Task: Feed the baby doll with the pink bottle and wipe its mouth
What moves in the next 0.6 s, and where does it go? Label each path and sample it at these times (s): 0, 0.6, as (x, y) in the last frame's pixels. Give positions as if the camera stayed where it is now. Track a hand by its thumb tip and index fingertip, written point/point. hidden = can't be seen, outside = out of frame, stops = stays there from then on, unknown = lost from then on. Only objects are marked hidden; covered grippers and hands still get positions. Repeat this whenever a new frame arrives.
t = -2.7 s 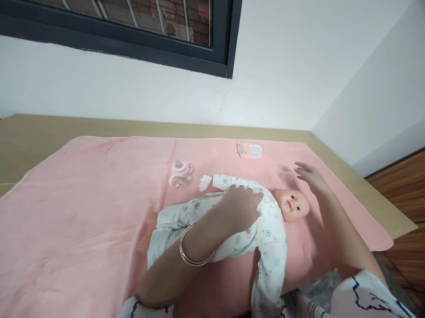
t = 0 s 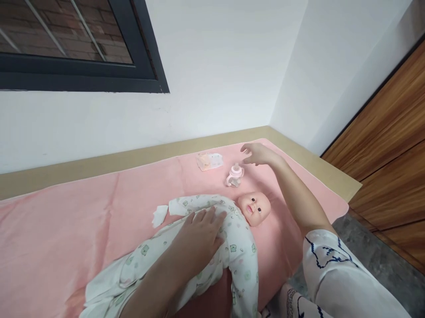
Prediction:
clear bottle cap: (245, 156) (257, 182)
right hand: (243, 163)/(242, 153) (260, 178)/(261, 176)

